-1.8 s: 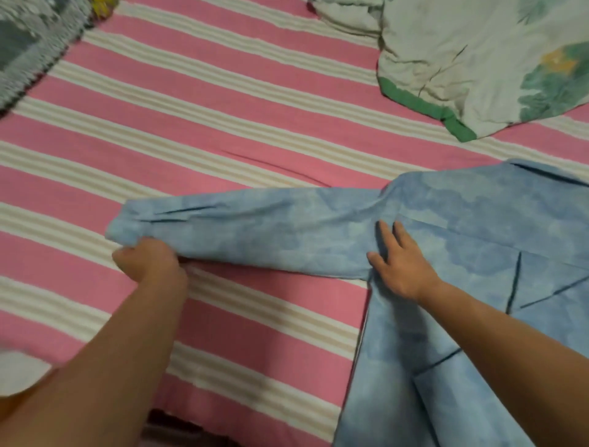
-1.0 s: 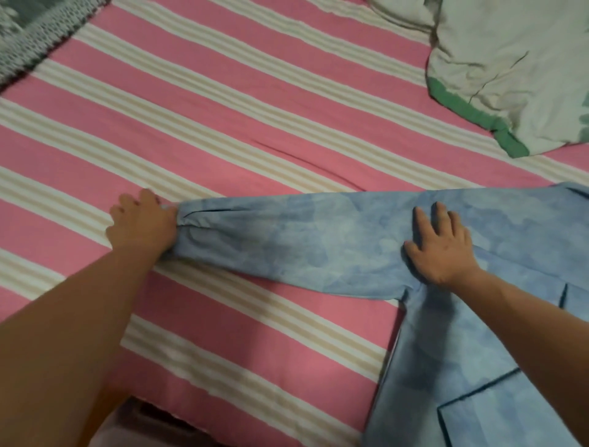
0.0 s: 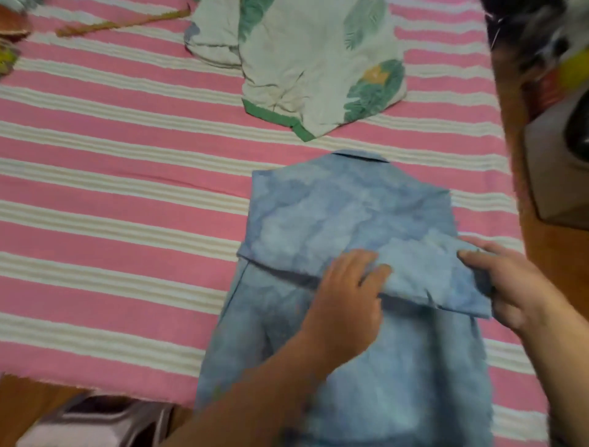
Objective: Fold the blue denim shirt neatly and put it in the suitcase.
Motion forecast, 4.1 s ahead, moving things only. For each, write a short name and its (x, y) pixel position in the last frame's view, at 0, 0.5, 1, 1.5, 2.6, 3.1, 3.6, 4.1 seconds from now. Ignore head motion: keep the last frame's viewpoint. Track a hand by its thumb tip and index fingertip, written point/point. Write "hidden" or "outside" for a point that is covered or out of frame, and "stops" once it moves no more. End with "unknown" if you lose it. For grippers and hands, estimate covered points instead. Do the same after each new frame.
blue denim shirt: (354, 277) (358, 297) (353, 299) (356, 292) (344, 279) (383, 290) (395, 309) (331, 293)
left hand: (369, 306)/(378, 268) (251, 253)/(242, 255) (243, 260)/(244, 248) (284, 324)/(271, 329) (291, 208)/(288, 186) (445, 261)/(471, 254) (426, 223)/(434, 225) (347, 219)/(357, 210)
right hand: (454, 257)/(444, 247) (434, 328)/(432, 333) (429, 357)/(429, 357) (377, 309)/(384, 285) (382, 295)/(392, 275) (482, 384)/(485, 391) outside outside/(356, 441)

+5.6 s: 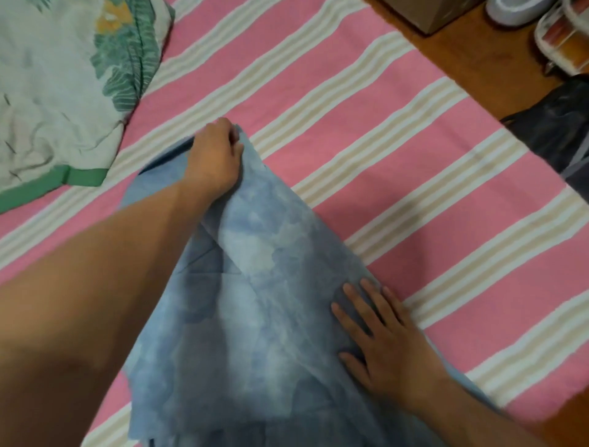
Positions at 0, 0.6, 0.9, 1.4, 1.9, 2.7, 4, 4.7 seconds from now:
blue denim shirt: (258, 309) (263, 311) (276, 341) (275, 370) (290, 364) (312, 318) (339, 323) (337, 322)
left hand: (234, 146)/(233, 140) (278, 215)/(264, 184) (319, 261)/(306, 225) outside outside outside (317, 423)/(284, 388) (193, 291)/(165, 250)
right hand: (342, 350)/(338, 303) (364, 368)/(357, 320) (417, 432)/(401, 372) (386, 293)/(375, 273) (322, 234)/(331, 232) (465, 288)/(462, 278) (417, 294)/(413, 270) (337, 194)/(322, 164)

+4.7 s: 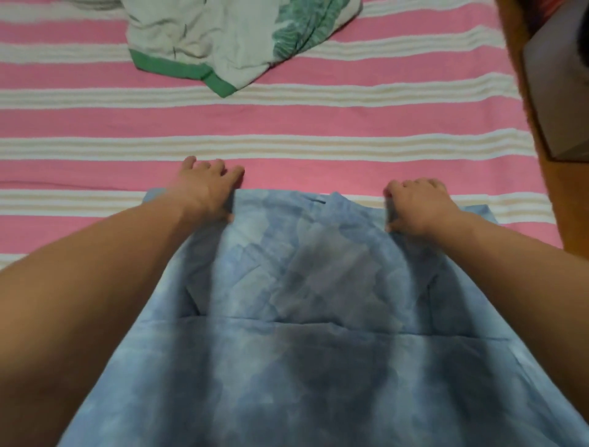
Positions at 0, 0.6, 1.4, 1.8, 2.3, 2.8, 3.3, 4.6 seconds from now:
blue denim shirt: (318, 318) (331, 383) (310, 383) (319, 381) (337, 375) (348, 373) (333, 376) (329, 370)
left hand: (232, 216)/(235, 173) (136, 351)/(138, 343) (328, 398)/(352, 338) (325, 413)/(342, 367) (150, 365)/(100, 370) (88, 404)/(83, 401) (102, 381)/(93, 398) (180, 342)/(172, 303)
right hand: (388, 224)/(393, 193) (463, 363)/(464, 362) (551, 364)/(527, 310) (462, 394)/(448, 344) (379, 371)/(383, 324) (301, 373)/(320, 327) (298, 379)/(314, 322) (296, 348)/(302, 302)

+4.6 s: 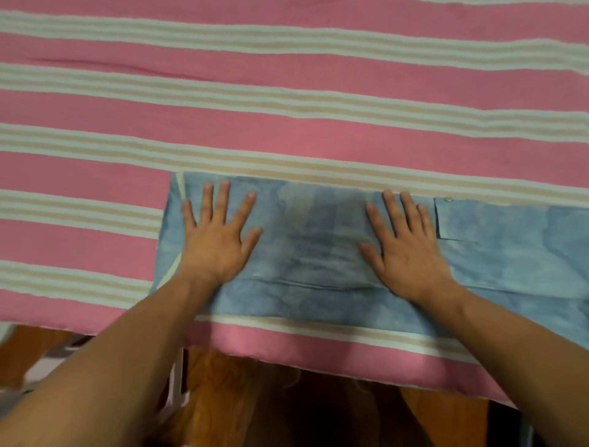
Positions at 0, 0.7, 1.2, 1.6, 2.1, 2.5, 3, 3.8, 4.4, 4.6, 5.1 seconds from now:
blue denim shirt: (396, 263) (405, 264) (464, 272) (465, 275) (460, 271) (430, 263) (418, 256) (450, 270) (548, 279) (532, 277) (525, 278)
left hand: (255, 228)/(248, 194) (198, 239)/(201, 224) (351, 286)/(350, 232) (311, 292)/(300, 277) (279, 289)/(270, 283) (267, 324)/(267, 304) (261, 327)/(255, 327) (289, 254)/(274, 242) (474, 284)/(477, 195) (516, 296)/(493, 235) (433, 271)/(427, 224)
right hand: (365, 243)/(373, 205) (292, 273)/(294, 229) (361, 221)/(366, 216) (341, 225)/(346, 230) (348, 230)/(358, 237) (271, 190)/(285, 180) (289, 181)/(295, 172) (325, 265)/(337, 224) (518, 232)/(497, 236) (505, 224)/(497, 240) (479, 247)/(486, 213)

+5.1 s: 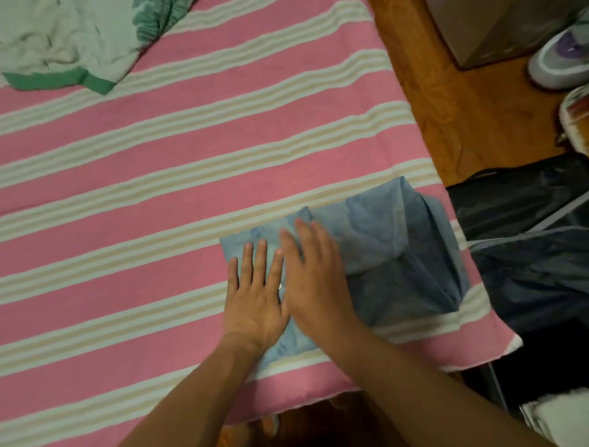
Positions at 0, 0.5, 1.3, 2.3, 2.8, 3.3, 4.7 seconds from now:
blue denim shirt: (350, 267) (340, 268) (341, 270) (338, 283) (285, 304) (289, 297) (277, 296)
left hand: (289, 289)/(270, 251) (324, 326)/(314, 278) (317, 314)/(321, 271) (352, 195)/(360, 191) (247, 255)/(258, 231) (270, 278)/(238, 263) (287, 345)/(250, 343)
right hand: (291, 261)/(288, 231) (358, 257)/(364, 228) (422, 263)/(439, 258) (389, 320)/(402, 322) (278, 364)/(275, 353) (300, 246)/(303, 217) (266, 255)/(267, 227)

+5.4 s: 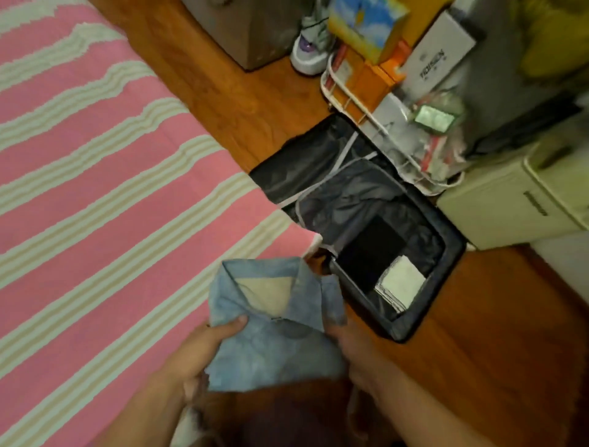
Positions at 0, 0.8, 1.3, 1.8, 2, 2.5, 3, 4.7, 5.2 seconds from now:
blue denim shirt: (274, 324) (449, 248) (409, 232) (410, 230) (413, 231) hidden hidden hidden hidden
black suitcase with grey divider flap: (359, 217) (359, 217) (360, 223) (353, 225) (354, 225) (375, 235) (363, 230) (390, 255) (397, 264)
left hand: (250, 322)/(253, 323) (444, 226)/(433, 224) (344, 218)/(336, 210) (308, 208)/(294, 201) (304, 206)/(293, 210) (398, 326)/(403, 321) (306, 265)/(313, 265) (399, 267)/(393, 256) (422, 261)/(422, 241)
right hand: (309, 313)/(306, 303) (458, 253)/(450, 262) (422, 240)/(428, 242) (401, 236)/(399, 234) (407, 233)/(407, 232) (440, 264)/(435, 264) (331, 260)/(333, 262) (480, 275)/(483, 276) (493, 280)/(493, 281)

